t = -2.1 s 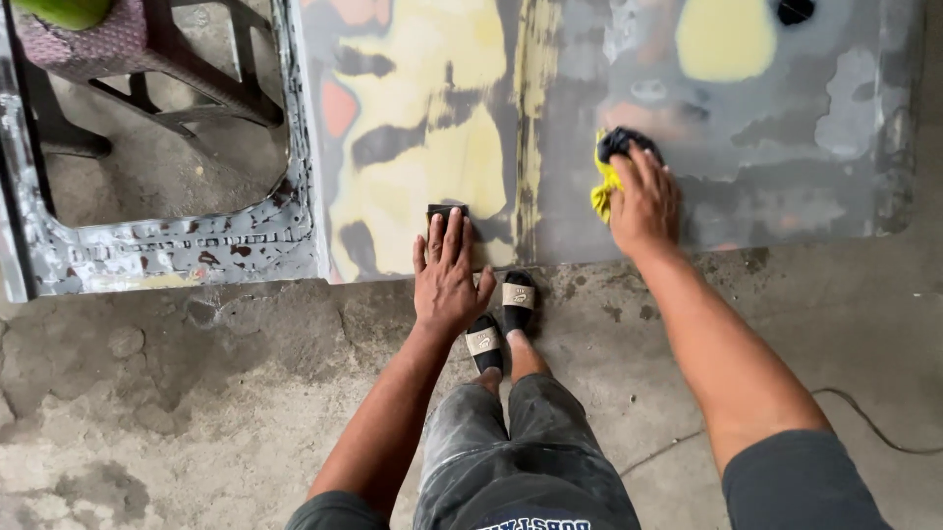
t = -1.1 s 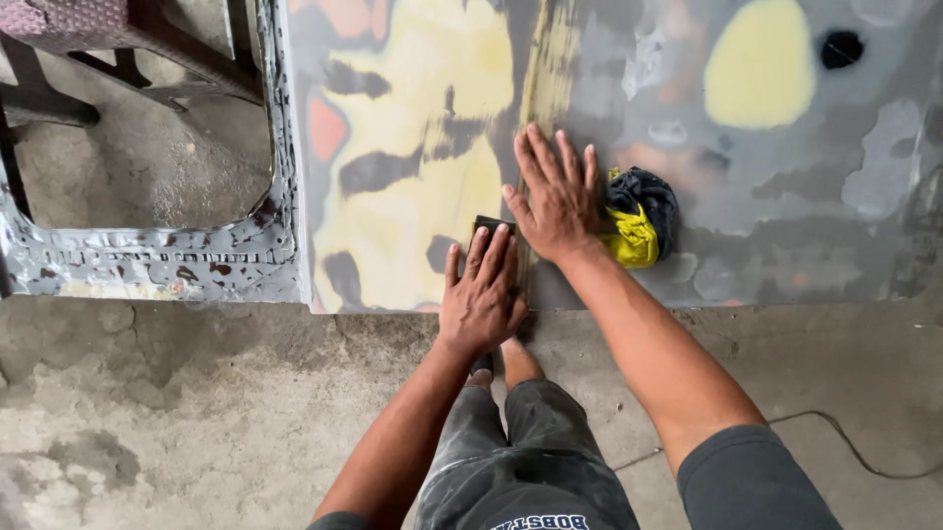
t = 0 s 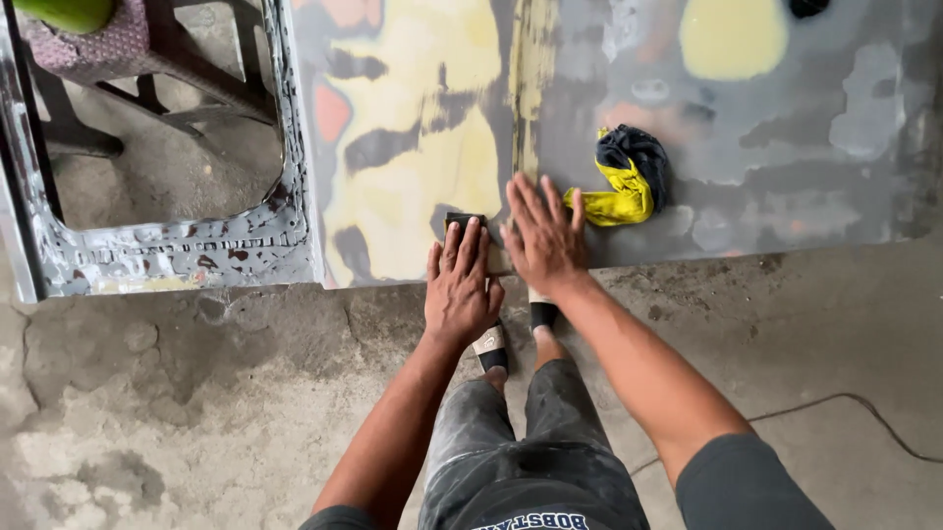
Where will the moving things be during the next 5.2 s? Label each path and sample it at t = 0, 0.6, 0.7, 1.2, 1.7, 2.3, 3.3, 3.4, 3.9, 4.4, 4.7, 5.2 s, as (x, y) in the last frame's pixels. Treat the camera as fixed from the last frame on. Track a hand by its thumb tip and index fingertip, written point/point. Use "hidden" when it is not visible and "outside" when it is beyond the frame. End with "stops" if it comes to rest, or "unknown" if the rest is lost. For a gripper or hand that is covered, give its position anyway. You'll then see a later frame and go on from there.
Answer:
black sanding block: (464, 231) (448, 245) (448, 246) (446, 243) (476, 202) (480, 197) (485, 171) (482, 208) (483, 202) (482, 152) (480, 200) (483, 161)
yellow and dark gray rag: (628, 177) (628, 177) (628, 177) (628, 177) (597, 185) (540, 152) (545, 150) (545, 147) (545, 148) (543, 155) stops
left hand: (495, 284)/(480, 231) (479, 292)/(466, 240) (479, 293)/(464, 241) (481, 289)/(464, 239) (507, 248)/(493, 197) (508, 246)/(497, 195) (516, 220)/(504, 169) (509, 259)/(500, 210) (510, 245)/(501, 197) (509, 202)/(498, 147) (510, 243)/(497, 195) (511, 209)/(499, 158)
right hand: (506, 225)/(513, 180) (493, 214)/(495, 167) (491, 242)/(490, 197) (493, 238)/(489, 192) (544, 196)/(561, 146) (528, 166)/(530, 127) stops

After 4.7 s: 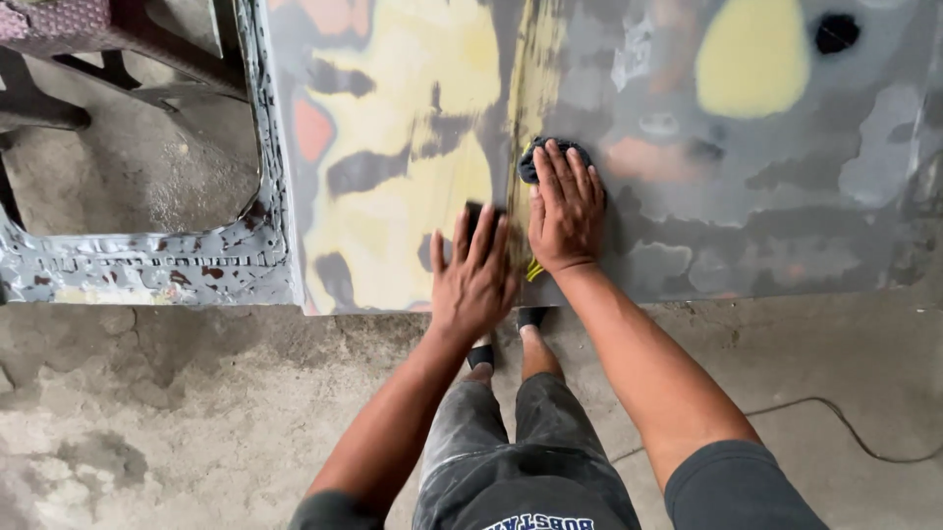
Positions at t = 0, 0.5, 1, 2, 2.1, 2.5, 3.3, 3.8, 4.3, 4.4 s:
black sanding block: (483, 222) (488, 181) (489, 150) (436, 237) (446, 243) (488, 258) (571, 222) (675, 160) (535, 185) (541, 221)
yellow and dark gray rag: (553, 181) (553, 184) (550, 183) (536, 263) (587, 222) (629, 178) (629, 178) (604, 190) (470, 203) (425, 218)
left hand: (513, 268)/(501, 217) (516, 233)/(505, 178) (522, 199)/(509, 149) (471, 282)/(451, 230) (477, 291)/(460, 238) (510, 306)/(503, 257) (552, 249)/(562, 198) (609, 207)/(604, 152) (460, 220)/(456, 184) (416, 215)/(416, 189)
right hand: (536, 189)/(541, 149) (534, 193)/(539, 153) (532, 192)/(538, 154) (542, 275)/(511, 260) (571, 222)/(557, 210) (531, 267)/(534, 241) (576, 234)/(576, 210) (678, 175)/(692, 149) (526, 223)/(527, 188) (520, 256)/(530, 220)

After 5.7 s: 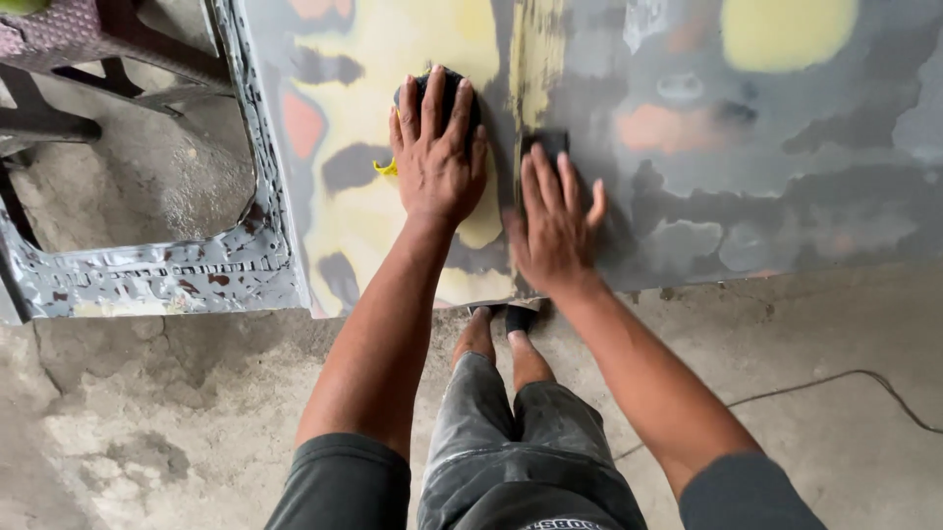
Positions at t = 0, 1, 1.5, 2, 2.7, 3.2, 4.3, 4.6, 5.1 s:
black sanding block: (545, 153) (546, 117) (549, 114) (549, 136) (549, 124) (549, 115) (550, 114) (549, 80) (549, 85)
left hand: (478, 130)/(466, 80) (480, 134)/(467, 84) (482, 133)/(467, 84) (480, 136)/(467, 86) (476, 145)/(467, 86) stops
right hand: (505, 214)/(527, 159) (504, 177)/(530, 125) (503, 185)/(535, 125) (512, 210)/(532, 150) (512, 194)/(527, 133) (503, 189)/(526, 129) (508, 192)/(527, 126) (503, 157)/(527, 96) (501, 161)/(530, 97)

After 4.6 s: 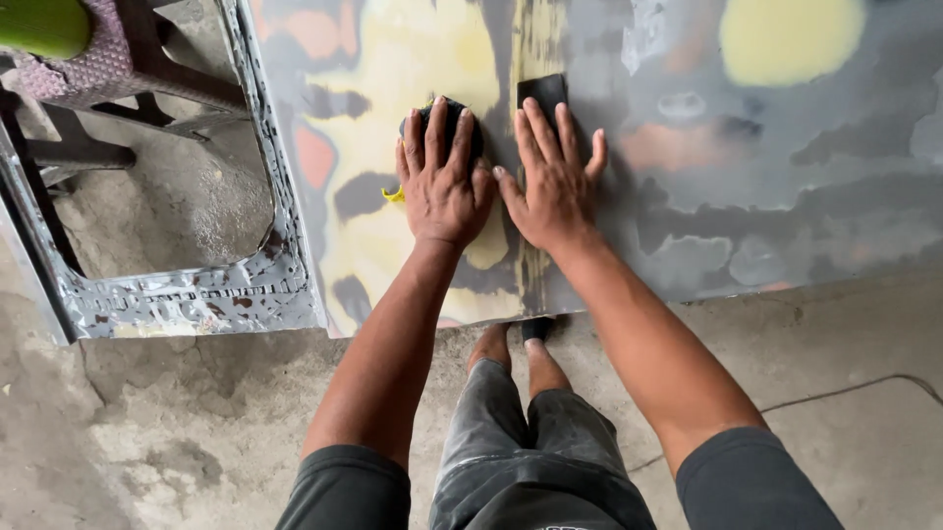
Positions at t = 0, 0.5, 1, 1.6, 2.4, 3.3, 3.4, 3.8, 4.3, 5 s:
black sanding block: (542, 99) (542, 103) (545, 121) (545, 100) (552, 94) (540, 38) (540, 78) (542, 31) (540, 37) (538, 52)
yellow and dark gray rag: (438, 140) (435, 139) (440, 140) (463, 82) (462, 50) (452, 62) stops
left hand: (480, 170)/(466, 113) (480, 168)/(466, 112) (483, 166)/(467, 110) (510, 116)/(501, 51) (500, 89)/(497, 22) (488, 100)/(485, 36) (490, 99)/(484, 37) (490, 99)/(484, 38) (489, 100)/(482, 38) (487, 107)/(482, 45)
right hand: (501, 174)/(522, 115) (499, 178)/(524, 116) (508, 195)/(525, 131) (518, 174)/(525, 119) (529, 167)/(531, 111) (511, 115)/(518, 54) (517, 149)/(522, 85) (514, 108)/(520, 45) (513, 112)/(518, 54) (517, 129)/(518, 65)

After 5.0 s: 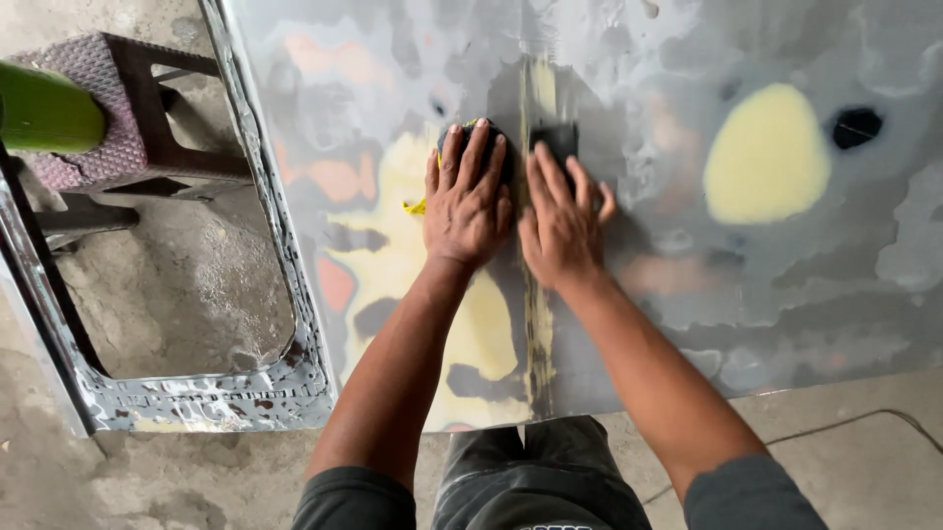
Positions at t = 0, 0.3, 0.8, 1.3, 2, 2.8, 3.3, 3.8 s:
black sanding block: (554, 146) (560, 123) (550, 114) (551, 100) (558, 205) (594, 225) (606, 274) (570, 330)
yellow and dark gray rag: (469, 159) (472, 162) (469, 166) (470, 165) (473, 163) (536, 112) (541, 261) (505, 338)
left hand: (504, 195)/(500, 139) (505, 196)/(502, 139) (505, 195)/(503, 141) (507, 195)/(503, 141) (508, 198)/(505, 139) (574, 153)/(591, 91) (576, 303)/(581, 250) (530, 379)/(538, 333)
right hand: (532, 216)/(534, 158) (536, 196)/(538, 135) (526, 177)/(533, 121) (529, 177)/(535, 121) (538, 269)/(540, 211) (557, 283)/(577, 239) (582, 324)/(591, 286) (572, 373)/(561, 346)

